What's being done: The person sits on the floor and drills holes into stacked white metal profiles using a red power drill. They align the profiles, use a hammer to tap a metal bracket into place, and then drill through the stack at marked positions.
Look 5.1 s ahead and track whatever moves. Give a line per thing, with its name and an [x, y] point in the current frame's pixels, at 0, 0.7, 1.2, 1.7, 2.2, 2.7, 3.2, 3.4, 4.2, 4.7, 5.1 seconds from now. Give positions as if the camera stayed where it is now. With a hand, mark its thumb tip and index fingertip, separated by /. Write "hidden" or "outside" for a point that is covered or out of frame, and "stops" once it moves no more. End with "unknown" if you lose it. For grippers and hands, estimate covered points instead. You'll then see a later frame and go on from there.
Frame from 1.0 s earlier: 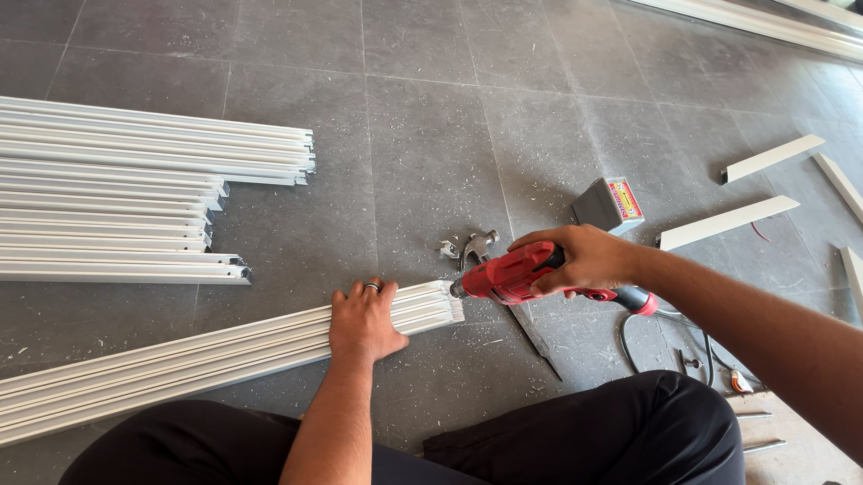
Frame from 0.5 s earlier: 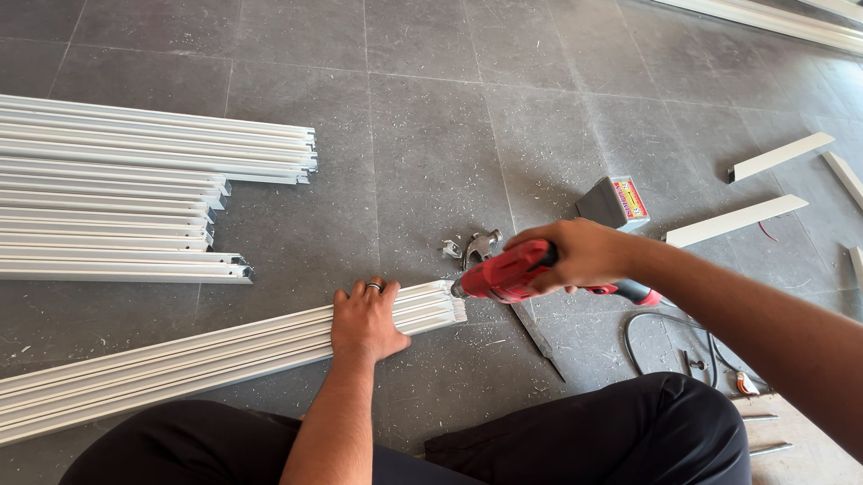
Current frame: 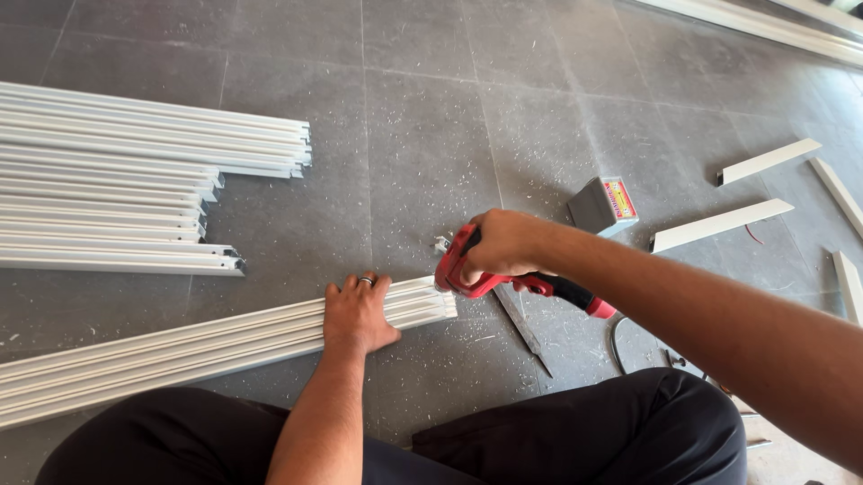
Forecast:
red power drill: [472, 267] [479, 264] [469, 269] [460, 273] [485, 262] [533, 274] [541, 293] [555, 283] [516, 280] [508, 279] [462, 279]
right hand: [475, 279]/[466, 263] [477, 274]/[478, 263] [472, 283]/[472, 263] [464, 288]/[466, 273] [492, 278]/[470, 259] [557, 285]/[525, 261] [560, 286]/[537, 293] [580, 290]/[552, 269] [531, 304]/[510, 257] [512, 296]/[504, 260] [471, 301]/[462, 264]

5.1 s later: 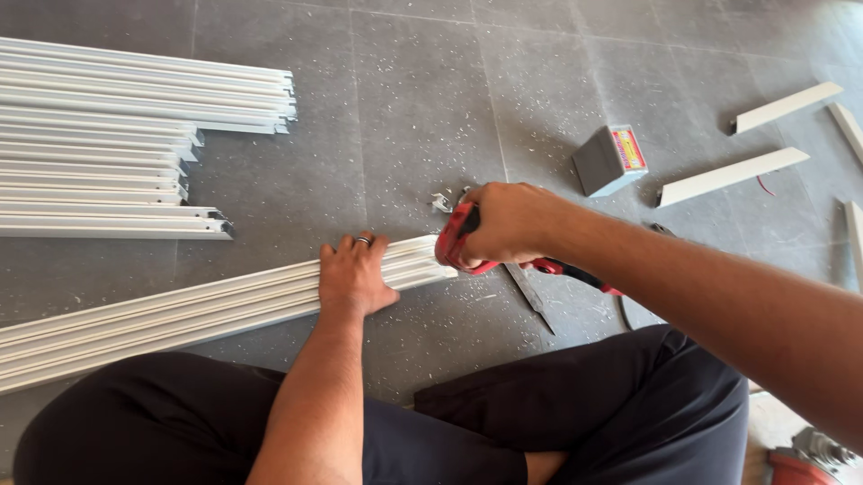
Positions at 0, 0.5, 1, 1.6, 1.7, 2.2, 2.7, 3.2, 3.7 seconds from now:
red power drill: [462, 242] [471, 244] [452, 245] [464, 247] [458, 252] [465, 241] [526, 237] [532, 236] [535, 237]
right hand: [472, 266]/[462, 227] [480, 264]/[477, 234] [475, 274]/[462, 228] [488, 280]/[457, 229] [490, 273]/[461, 240] [497, 273]/[460, 230] [558, 259]/[511, 215] [558, 255]/[518, 219] [562, 259]/[517, 221]

